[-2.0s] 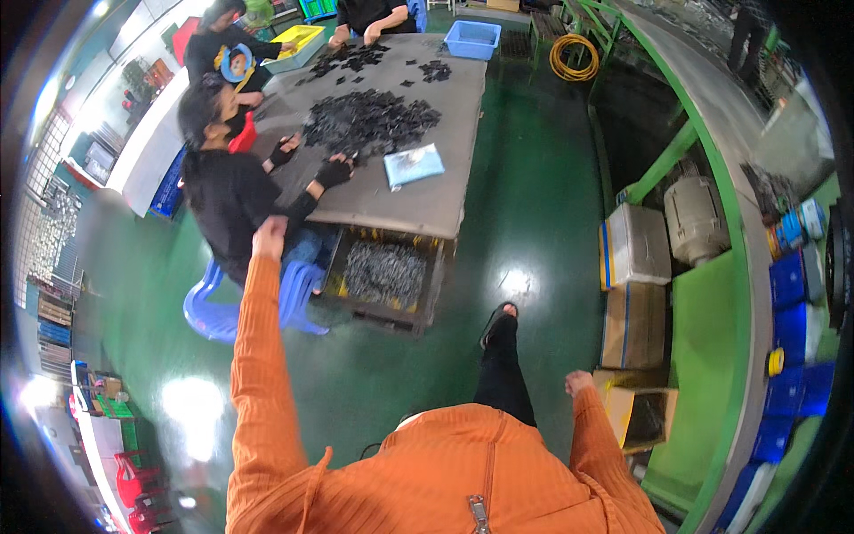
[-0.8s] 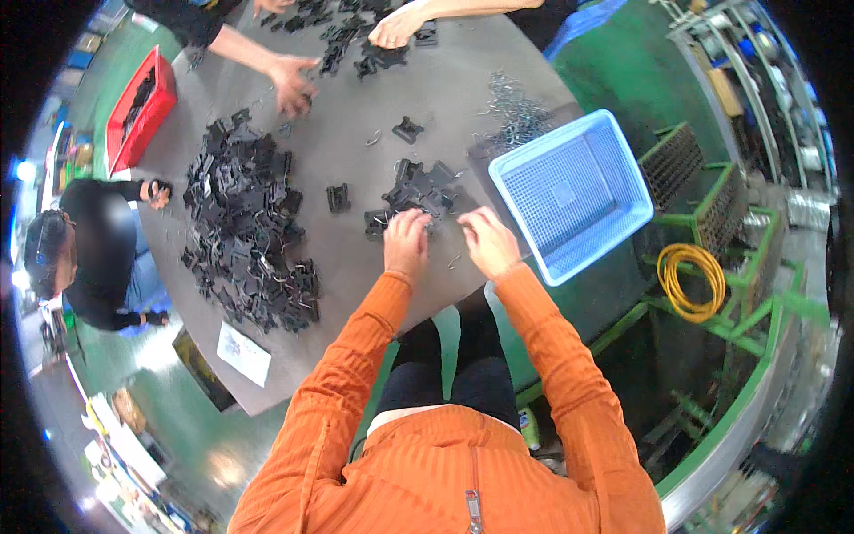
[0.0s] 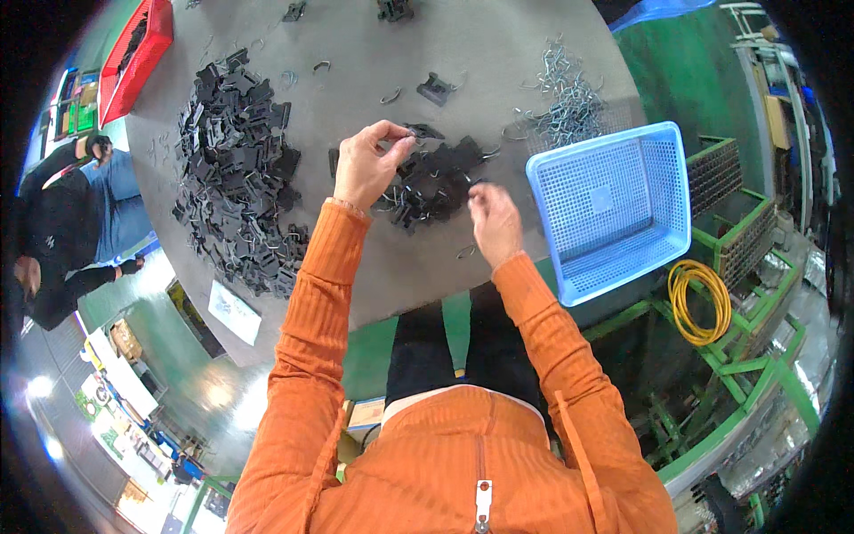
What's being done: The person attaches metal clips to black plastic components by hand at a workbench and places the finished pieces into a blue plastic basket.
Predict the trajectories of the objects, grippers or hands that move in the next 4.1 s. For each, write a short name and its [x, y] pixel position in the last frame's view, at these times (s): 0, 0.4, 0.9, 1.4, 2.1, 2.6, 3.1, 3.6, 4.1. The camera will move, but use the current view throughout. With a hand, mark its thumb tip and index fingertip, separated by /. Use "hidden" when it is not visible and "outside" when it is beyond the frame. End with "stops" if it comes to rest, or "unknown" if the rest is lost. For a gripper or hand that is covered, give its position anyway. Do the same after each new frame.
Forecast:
black plastic component: [422, 132] [396, 145] [366, 160] stops
left hand: [405, 140]/[403, 135] [382, 156]/[384, 153] [418, 202]/[423, 194] [372, 174]/[375, 174] [378, 185]/[384, 187] [384, 196]/[395, 164] [372, 160]/[372, 144] [388, 105]/[385, 93] [448, 90]/[444, 87]
right hand: [470, 203]/[473, 194] [461, 174]/[468, 175] [482, 175]/[485, 167] [440, 181]/[449, 168] [390, 194]/[402, 191] [423, 181]/[428, 176] [514, 88]/[518, 87] [476, 95]/[479, 98] [505, 92]/[507, 82]

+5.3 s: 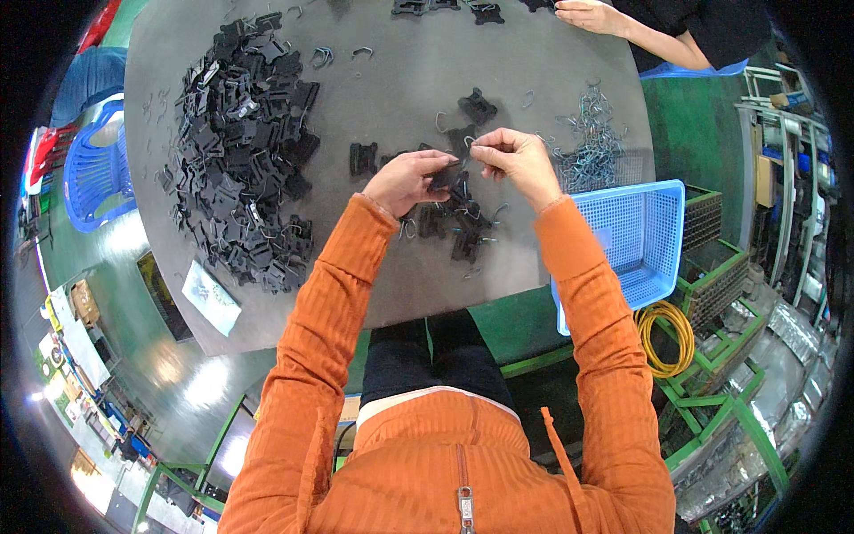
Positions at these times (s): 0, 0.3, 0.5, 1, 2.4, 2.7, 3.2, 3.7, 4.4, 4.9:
black plastic component: [476, 107] [476, 107] [476, 107] [476, 104] [599, 263] [599, 263] [599, 263] [599, 263] hidden hidden
black plastic component: [363, 159] [363, 159] [363, 159] [363, 159] [363, 159] [350, 169] [330, 185] hidden hidden hidden
black plastic component: [391, 160] [391, 160] [391, 160] [391, 160] [415, 121] [380, 135] [364, 160] stops
left hand: [441, 156]/[453, 159] [392, 152]/[387, 172] [410, 165]/[403, 173] [435, 202]/[430, 197] [418, 134]/[391, 116] [380, 148]/[364, 141] [330, 189]/[330, 188] [416, 169]/[417, 166] [404, 215]/[403, 190] [398, 230]/[389, 208]
right hand: [474, 151]/[472, 148] [516, 171]/[526, 169] [522, 176]/[525, 177] [479, 112]/[500, 101] [466, 146]/[490, 136] [430, 164]/[448, 141] [402, 177]/[408, 148] [499, 171]/[503, 162] [432, 179]/[431, 177] [505, 143]/[513, 131]

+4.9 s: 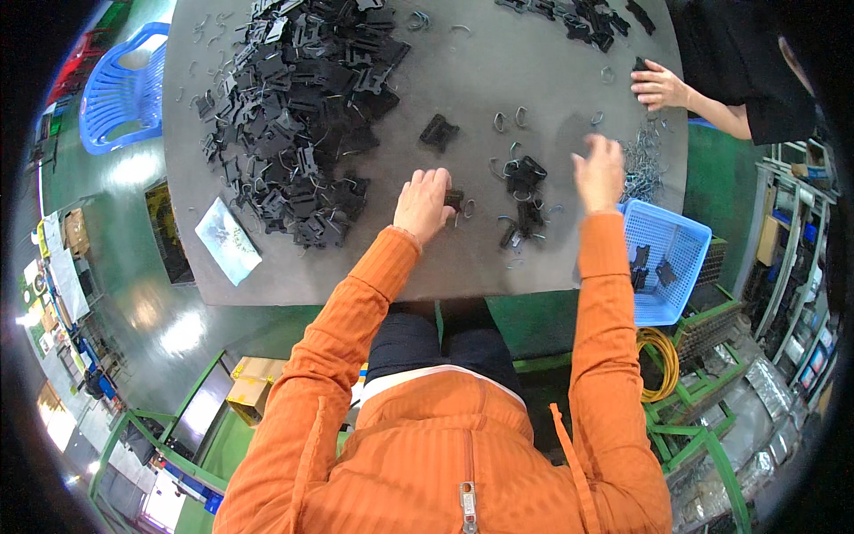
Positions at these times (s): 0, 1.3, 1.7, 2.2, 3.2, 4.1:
black plastic component: hidden [492, 168] [483, 176] [489, 188] [435, 193] hidden
left hand: [451, 209]/[447, 186] [485, 158]/[474, 159] [478, 171]/[471, 172] [484, 172]/[482, 177] [435, 177]/[444, 176] [512, 241]/[511, 219]
right hand: [570, 151]/[579, 142] [525, 206]/[530, 202] [539, 195]/[540, 195] [514, 181]/[505, 173] [506, 183]/[521, 175] [548, 221]/[564, 217]

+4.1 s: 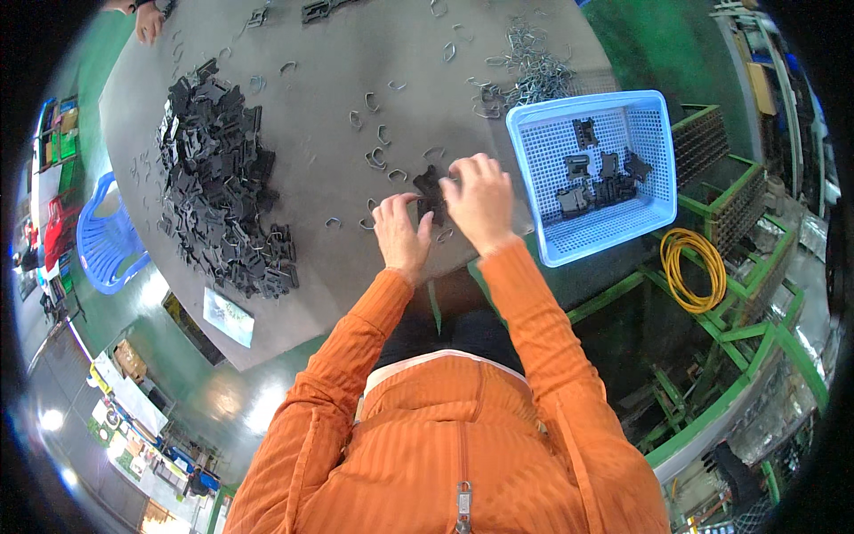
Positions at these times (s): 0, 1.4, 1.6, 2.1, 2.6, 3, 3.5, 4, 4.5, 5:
bunch of curved metal clips: [379, 158] [379, 158] [379, 158] [379, 158] [379, 158] [379, 158] [379, 158] [379, 158] [345, 196] [334, 211]
left hand: [433, 215]/[419, 196] [375, 236]/[375, 225] [356, 245]/[357, 234] [333, 249]/[334, 238] [326, 258]/[326, 249] [326, 268]/[324, 255] [330, 268]/[327, 256] [339, 263]/[336, 249] [344, 283]/[341, 271] [322, 333]/[309, 324]
right hand: [450, 181]/[463, 169] [467, 175]/[475, 172] [448, 174]/[457, 172] [444, 192]/[451, 187] [493, 80]/[509, 74] [366, 108]/[362, 77] [457, 206]/[456, 197] [473, 157]/[477, 157] [343, 203]/[346, 164] [407, 251]/[401, 219]

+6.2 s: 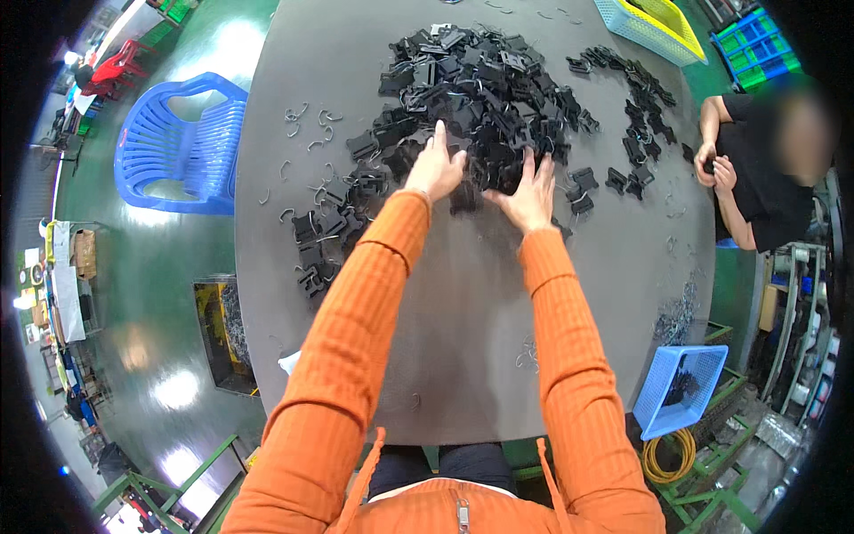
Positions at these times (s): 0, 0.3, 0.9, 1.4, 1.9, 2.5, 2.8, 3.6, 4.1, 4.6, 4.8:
blue plastic basket: [678, 388] [678, 388] [684, 383] [658, 407] [397, 440] [253, 409] [253, 421] [249, 438] [218, 451] [158, 396] [131, 346]
light blue pouch: [290, 362] [290, 362] [331, 374] [398, 358] [382, 362] [364, 366] [364, 366] [507, 361] [505, 368] stops
bunch of curved metal clips: [530, 355] [530, 355] [530, 355] [530, 355] [530, 355] [541, 337] [443, 240] [411, 228] hidden hidden hidden
left hand: [464, 153]/[434, 122] [339, 221]/[342, 202] [331, 383]/[317, 374] [385, 366]/[378, 346] [348, 453]/[344, 411] [253, 463]/[247, 451] [261, 474]/[257, 464] [260, 485]/[257, 474] [229, 489]/[226, 481] [165, 433]/[164, 427] [134, 381]/[132, 376]
right hand: [482, 208]/[533, 161] [601, 267]/[630, 236] [659, 376]/[678, 372] [620, 444]/[625, 431] [429, 498]/[422, 488] [555, 336]/[580, 338] [424, 268]/[447, 245] [504, 355]/[528, 331] [301, 321]/[315, 301] [243, 377]/[238, 357] [193, 347]/[192, 328]

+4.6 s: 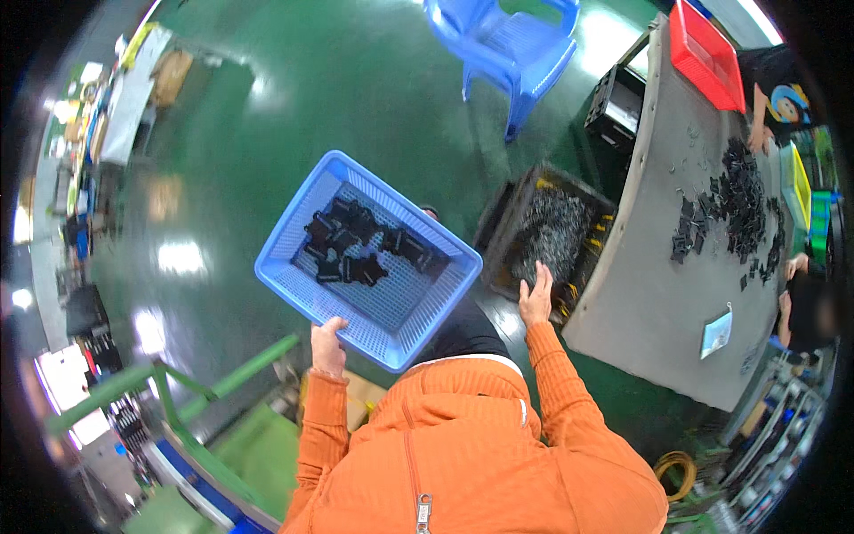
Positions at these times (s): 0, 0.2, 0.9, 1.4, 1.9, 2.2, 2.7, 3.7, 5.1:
blue plastic basket: [367, 260] [364, 171] [625, 69] [757, 239] [775, 155] [762, 104] [740, 76] [733, 53] [730, 82]
blue plastic armchair: [504, 47] [504, 47] [504, 47] [488, 44] [485, 49] [471, 89] [520, 39] [563, 50] [650, 111]
left hand: [340, 321]/[336, 309] [324, 222]/[320, 212] [546, 27]/[548, 36] [474, 82]/[453, 105] [481, 93]/[474, 106] [465, 142]/[460, 155] [527, 30]/[532, 16] [557, 37]/[557, 37] [668, 232]/[682, 255]
right hand: [522, 280]/[536, 258] [485, 221]/[493, 200] [593, 116]/[593, 119] [725, 247]/[718, 250] [773, 189]/[770, 191] [767, 134]/[764, 137] [745, 102]/[752, 105] [729, 79]/[753, 94] [698, 266]/[704, 261]

